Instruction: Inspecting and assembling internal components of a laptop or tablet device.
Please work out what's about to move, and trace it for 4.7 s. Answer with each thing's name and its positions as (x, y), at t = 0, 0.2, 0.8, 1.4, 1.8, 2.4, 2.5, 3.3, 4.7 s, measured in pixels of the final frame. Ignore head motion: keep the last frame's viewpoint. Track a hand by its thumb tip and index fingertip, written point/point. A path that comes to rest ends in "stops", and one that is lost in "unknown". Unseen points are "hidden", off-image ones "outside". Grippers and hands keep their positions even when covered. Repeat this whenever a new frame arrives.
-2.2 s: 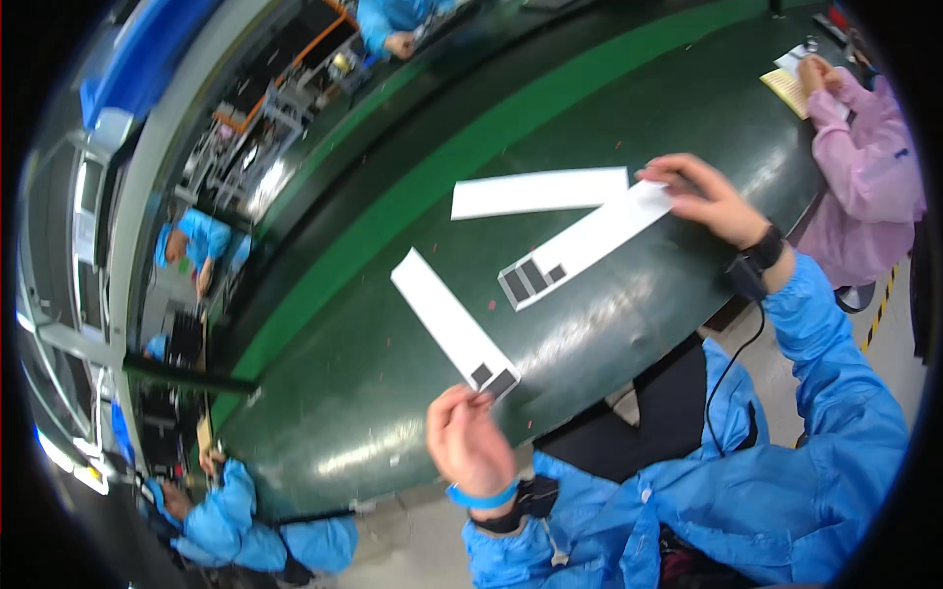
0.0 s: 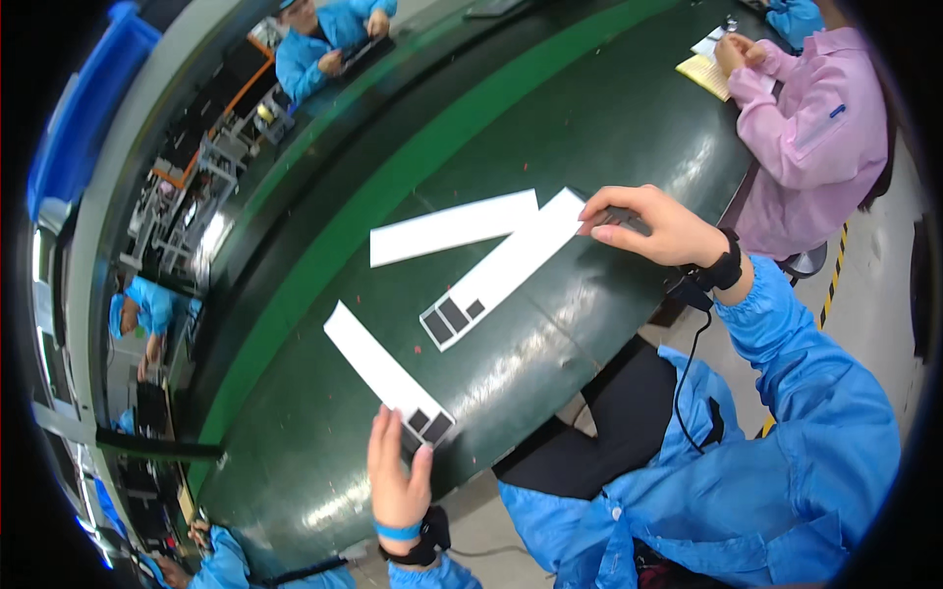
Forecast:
black tweezers: (619, 218) (585, 125) (537, 158) (542, 156) (685, 327) (749, 412) (748, 435) (752, 422) (530, 141)
left hand: (424, 450)/(396, 412) (337, 411)/(328, 383) (368, 359)/(356, 334) (362, 364)/(354, 345) (363, 358)/(354, 337) (360, 356)/(353, 338) (360, 359)/(353, 338) (382, 378)/(361, 338) (453, 394)/(452, 344)
right hand: (601, 232)/(588, 220) (560, 124)/(541, 142) (514, 165)/(510, 176) (518, 147)/(513, 181) (648, 410)/(598, 441) (738, 546)/outside (733, 559)/outside (762, 551)/outside (509, 141)/(505, 156)

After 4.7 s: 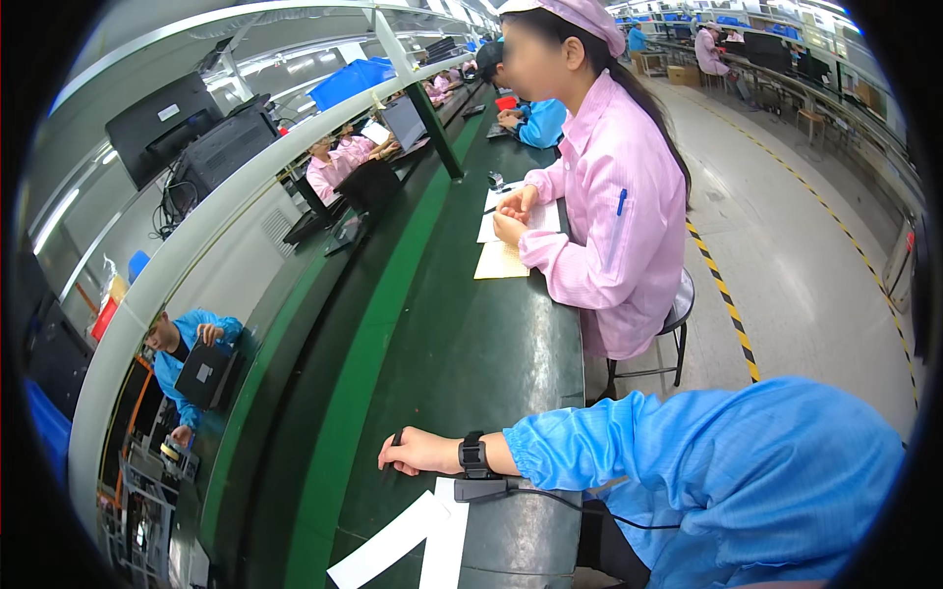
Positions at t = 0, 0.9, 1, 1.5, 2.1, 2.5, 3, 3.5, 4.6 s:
black tweezers: (395, 445) (399, 457) (399, 457) (401, 460) (402, 459) (404, 471) stops
right hand: (380, 456)/(385, 467) (383, 461)/(397, 474) (385, 460)/(398, 473) (385, 462)/(400, 474) (386, 464)/(401, 475) (391, 472)/(405, 481) (399, 478)/(402, 482) stops

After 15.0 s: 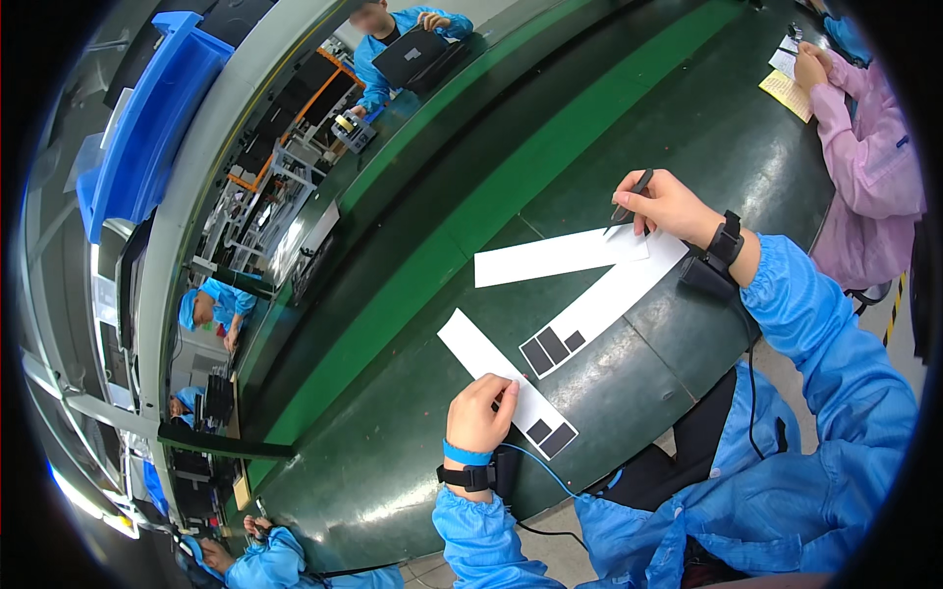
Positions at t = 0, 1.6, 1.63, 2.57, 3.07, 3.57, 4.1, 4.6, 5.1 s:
right hand: (618, 196)/(619, 204) (616, 201)/(625, 217) stops

